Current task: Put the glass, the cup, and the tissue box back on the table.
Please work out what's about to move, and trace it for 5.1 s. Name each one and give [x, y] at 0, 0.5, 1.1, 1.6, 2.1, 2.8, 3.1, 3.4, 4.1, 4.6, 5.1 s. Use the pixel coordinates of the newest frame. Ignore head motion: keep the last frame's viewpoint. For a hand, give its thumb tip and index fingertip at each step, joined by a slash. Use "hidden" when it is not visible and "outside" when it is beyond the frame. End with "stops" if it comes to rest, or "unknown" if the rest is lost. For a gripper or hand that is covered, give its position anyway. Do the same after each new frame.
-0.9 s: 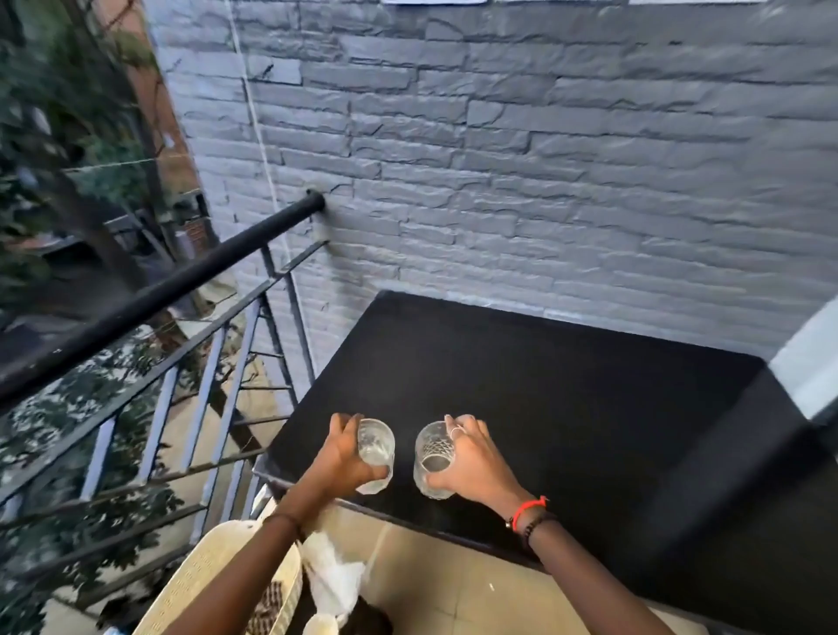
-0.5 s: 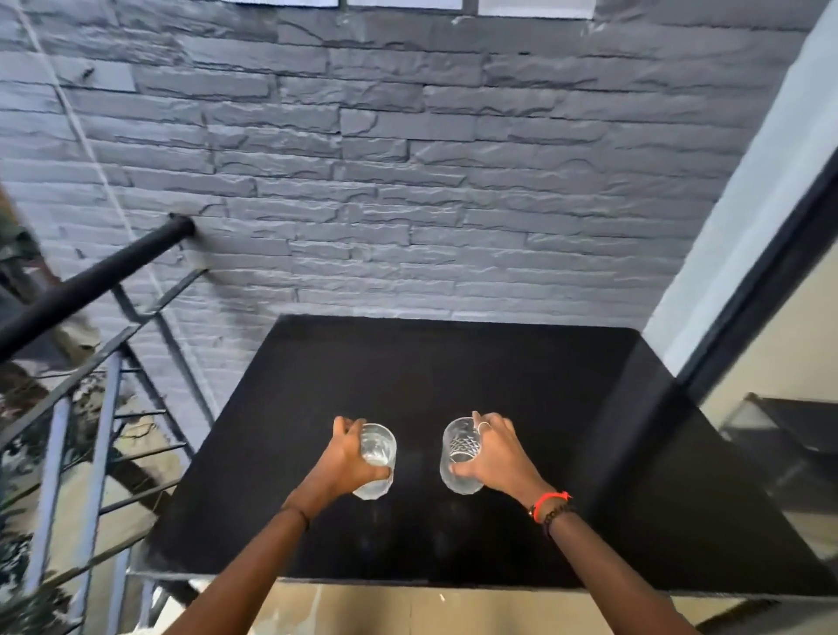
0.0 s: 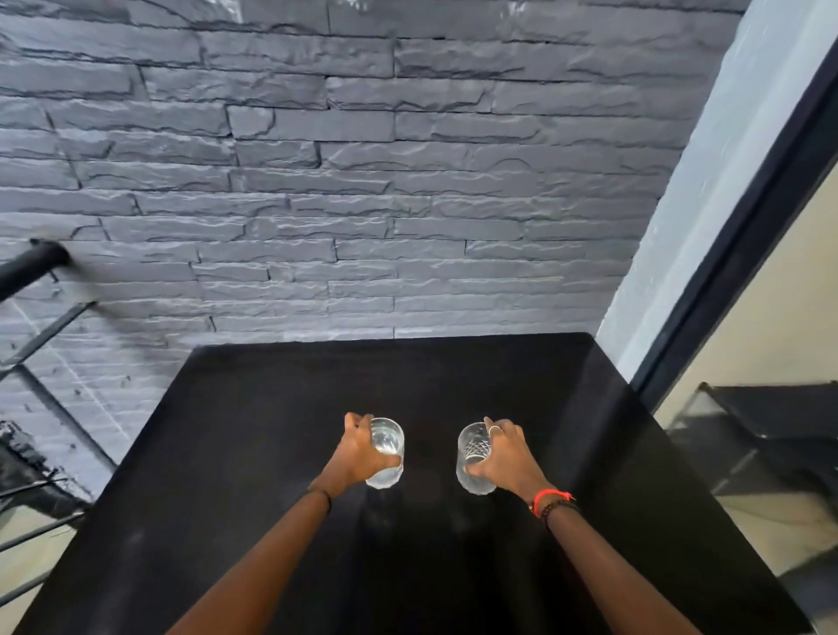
empty patterned clear glass: [475, 458] [481, 432] stops
left hand: [402, 462]/[372, 418] [407, 447]/[379, 412] [408, 445]/[379, 409] [384, 430]/[337, 407] [189, 622]/[144, 606] outside outside outside outside outside outside
right hand: [463, 462]/[490, 412] [472, 432]/[495, 391] [470, 435]/[490, 393] [430, 427]/[460, 377] [244, 602]/[274, 517] outside outside outside outside outside [190, 634]/[231, 604]

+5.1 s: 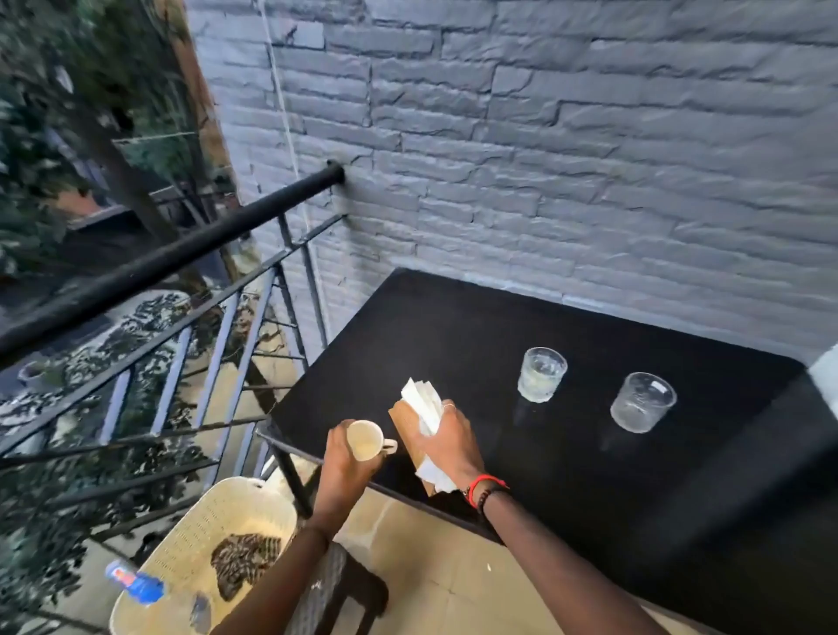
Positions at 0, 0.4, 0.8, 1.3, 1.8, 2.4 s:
small white cup: [367, 441] [500, 427] [589, 429] [605, 431] [608, 433] [627, 424]
wooden tissue box with white tissues: [422, 435] [564, 421] [710, 408] [778, 405] [779, 430] [779, 440]
left hand: [388, 456]/[359, 423] [516, 448]/[495, 410] [601, 453]/[579, 415] [619, 457]/[598, 421] [629, 464]/[590, 410] [633, 384]/[598, 357]
right hand: [410, 415]/[432, 414] [556, 402]/[579, 408] [706, 404]/[727, 400] [772, 400]/[802, 401] [769, 420]/[795, 427] [778, 381]/[831, 390]

